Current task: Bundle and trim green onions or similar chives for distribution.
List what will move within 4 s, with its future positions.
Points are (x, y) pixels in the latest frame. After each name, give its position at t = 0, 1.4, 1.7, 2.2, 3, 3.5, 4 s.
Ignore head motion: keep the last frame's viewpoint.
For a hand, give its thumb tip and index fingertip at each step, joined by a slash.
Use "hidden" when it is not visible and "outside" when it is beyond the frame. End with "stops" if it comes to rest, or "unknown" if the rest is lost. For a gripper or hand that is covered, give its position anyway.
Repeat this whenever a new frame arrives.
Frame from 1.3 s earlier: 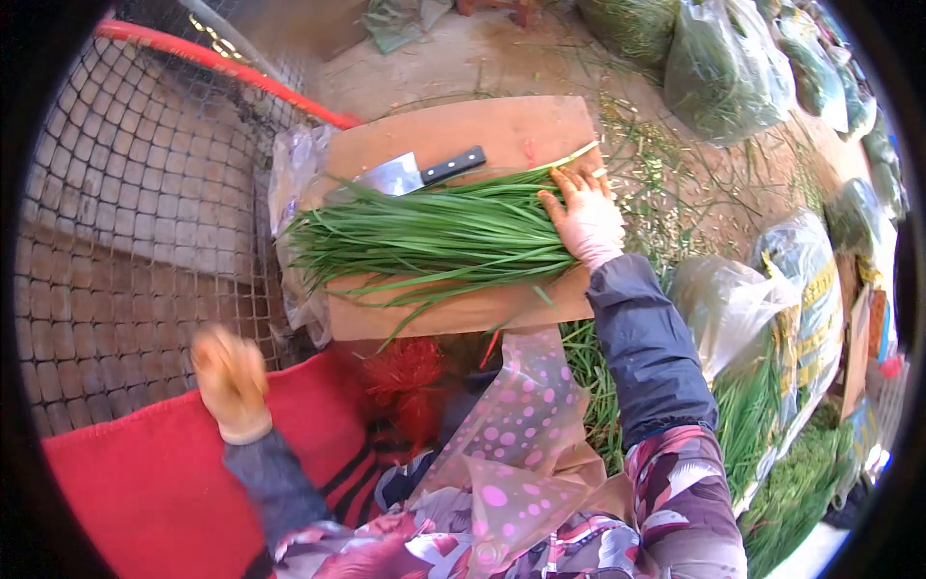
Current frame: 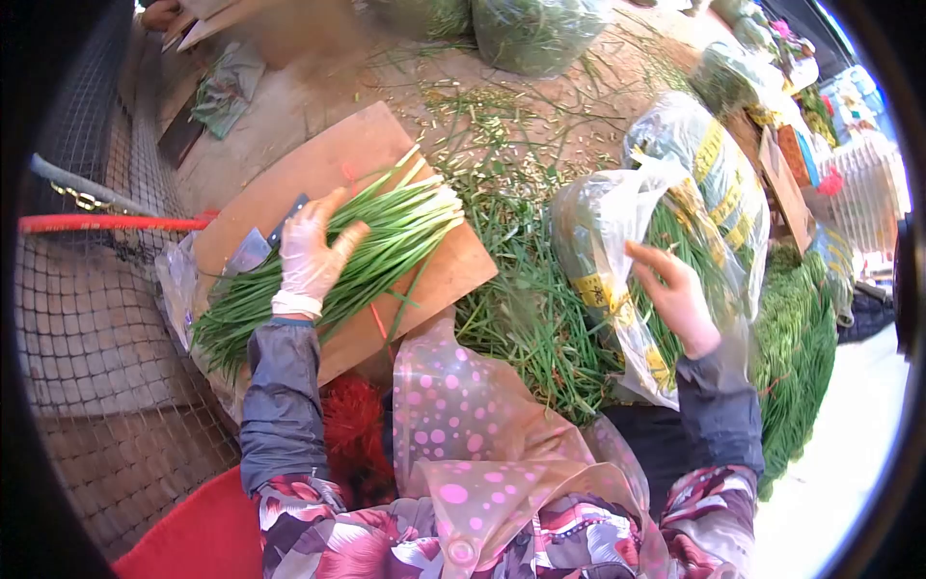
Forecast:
clear plastic bag with yellow tape: (608, 268) (631, 359) (627, 339) (617, 353) (604, 341) (612, 315) (623, 321)
large bundle of untrimmed chives: (677, 268) (677, 268) (677, 268) (677, 268) (667, 311) (674, 288) (685, 297)
left hand: (361, 233)/(338, 190) (658, 386)/(692, 355) (646, 403)/(657, 395) (628, 434)/(629, 429) (625, 481)/(625, 477) (628, 426)/(636, 413) (705, 363)/(692, 356)
right hand: (641, 272)/(633, 248) (672, 404)/(705, 368) (665, 418)/(707, 373) (654, 407)/(686, 363) (659, 383)/(671, 353) (706, 352)/(709, 337) (692, 383)/(733, 333)

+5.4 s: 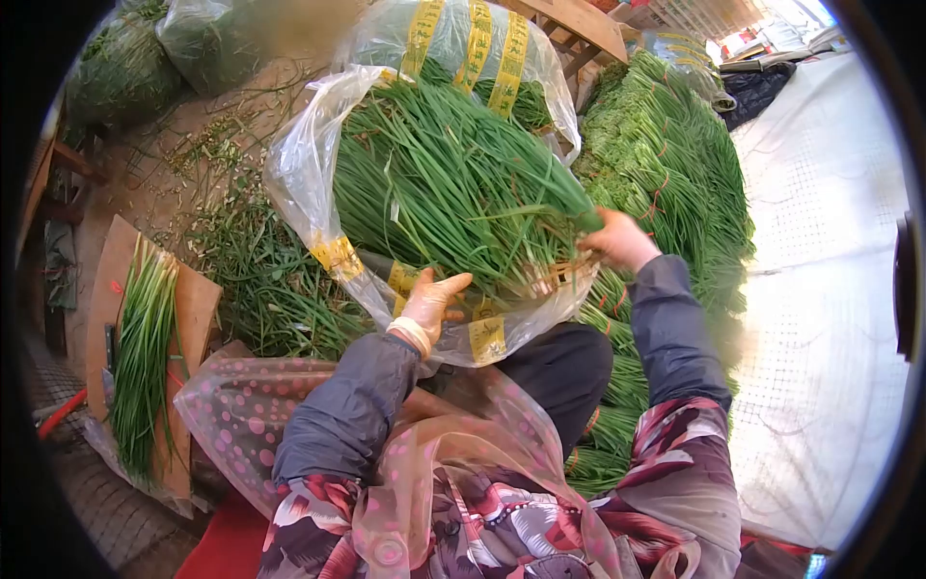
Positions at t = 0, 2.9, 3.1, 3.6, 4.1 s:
large bundle of untrimmed chives: (456, 188) (442, 271) stops
handful of green chives: hidden (127, 401) (154, 391) (309, 293) (237, 381)
left hand: (461, 275)/(448, 269) (66, 409)/(71, 410) (91, 346)/(103, 351) (260, 415)/(279, 400) (181, 369)/(200, 304)
right hand: (594, 234)/(595, 208) (374, 408)/(350, 326) (298, 400)/(292, 300) (350, 385)/(324, 381) (355, 424)/(324, 398)

